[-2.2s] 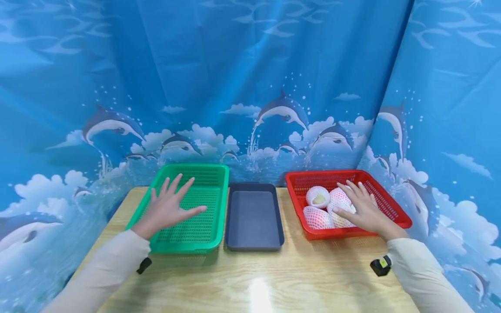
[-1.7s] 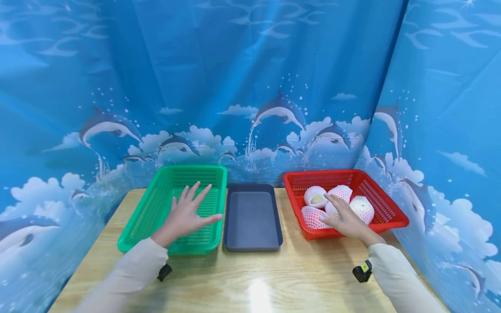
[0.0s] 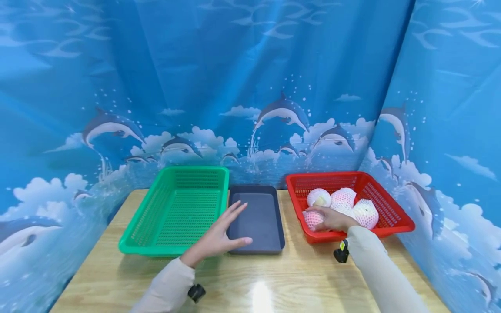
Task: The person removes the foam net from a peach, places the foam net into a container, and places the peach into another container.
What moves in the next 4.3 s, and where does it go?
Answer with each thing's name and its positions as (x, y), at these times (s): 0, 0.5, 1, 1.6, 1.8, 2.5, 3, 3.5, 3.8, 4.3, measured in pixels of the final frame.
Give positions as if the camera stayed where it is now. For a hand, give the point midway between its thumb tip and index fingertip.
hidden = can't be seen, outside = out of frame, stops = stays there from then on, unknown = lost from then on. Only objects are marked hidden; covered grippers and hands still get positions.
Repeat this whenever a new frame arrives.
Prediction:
pink peach: (315, 220) (315, 219) (319, 215) (320, 210) (315, 210) (284, 231) (269, 250) (260, 263) (259, 266) (258, 268)
white foam net: (315, 219) (314, 219) (317, 214) (317, 209) (312, 209) (282, 230) (268, 250) (260, 263) (259, 265) (258, 267)
right hand: (308, 221) (308, 221) (314, 213) (313, 207) (309, 207) (283, 228) (269, 247) (262, 258) (262, 263) (262, 264)

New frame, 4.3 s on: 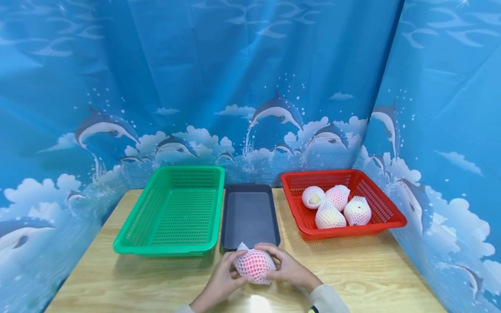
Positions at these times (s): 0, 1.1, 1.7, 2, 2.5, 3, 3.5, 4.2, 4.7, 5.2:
left hand: (248, 265) (245, 264) (241, 261) (238, 258) (238, 253) (218, 235) (202, 231) (200, 231) (211, 233) (236, 240)
right hand: (258, 262) (260, 260) (265, 260) (269, 256) (282, 247) (298, 240) (309, 238) (312, 239) (304, 241) (291, 246)

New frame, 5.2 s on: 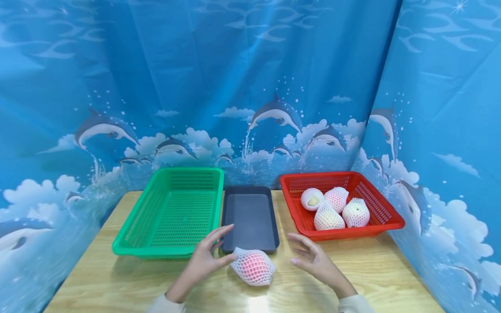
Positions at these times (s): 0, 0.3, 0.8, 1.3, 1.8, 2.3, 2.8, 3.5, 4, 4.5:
pink peach: (255, 267) (255, 267) (255, 267) (254, 266) (254, 265) (254, 265) (259, 263) (266, 240) (265, 230) (264, 230)
white foam net: (253, 267) (253, 267) (253, 267) (252, 266) (252, 265) (252, 265) (257, 263) (262, 240) (261, 230) (260, 230)
left hand: (235, 242) (243, 249) (248, 258) (249, 264) (249, 263) (249, 263) (253, 261) (248, 238) (232, 226) (235, 227)
right hand: (290, 247) (282, 251) (268, 261) (258, 264) (252, 265) (252, 264) (257, 263) (267, 238) (266, 228) (265, 229)

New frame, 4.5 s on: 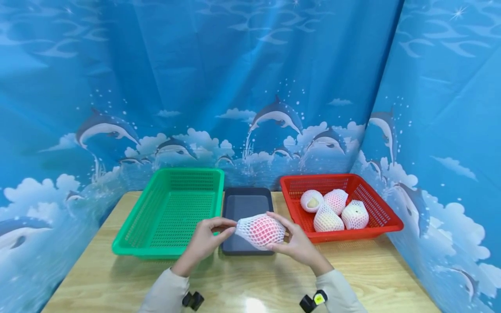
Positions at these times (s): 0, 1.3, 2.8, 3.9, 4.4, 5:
pink peach: (265, 231) (263, 236) (252, 235) (243, 231) (229, 226) (201, 221)
left hand: (236, 227) (246, 234) (246, 236) (243, 228) (229, 224) (200, 219)
right hand: (266, 230) (266, 233) (268, 233) (277, 229) (277, 223) (270, 219)

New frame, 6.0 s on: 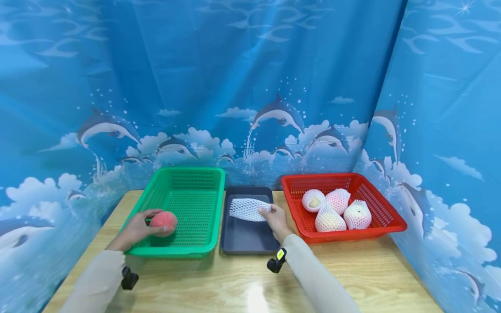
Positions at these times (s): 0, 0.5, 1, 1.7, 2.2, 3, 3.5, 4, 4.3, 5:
left hand: (165, 220) (166, 225) (166, 226) (166, 227) (166, 228) (169, 220) (180, 213) (199, 212) (211, 212) (239, 225)
right hand: (259, 210) (256, 211) (255, 214) (255, 213) (254, 211) (255, 204) (276, 193) (307, 195) (322, 200) (330, 208)

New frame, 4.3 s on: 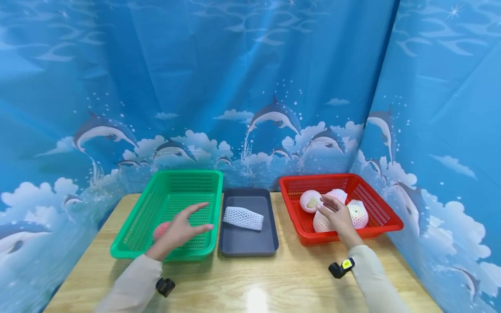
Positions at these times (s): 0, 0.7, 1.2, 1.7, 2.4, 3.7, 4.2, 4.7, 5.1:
yellowish fruit in white foam net: (324, 222) (324, 222) (324, 222) (324, 221) (324, 220) (304, 204) (283, 211) (268, 226) (260, 235)
left hand: (210, 214) (238, 227) (251, 234) (252, 238) (252, 237) (256, 228) (256, 227) (259, 230) (256, 234)
right hand: (320, 200) (328, 208) (323, 216) (319, 219) (319, 218) (301, 200) (282, 207) (267, 220) (259, 230)

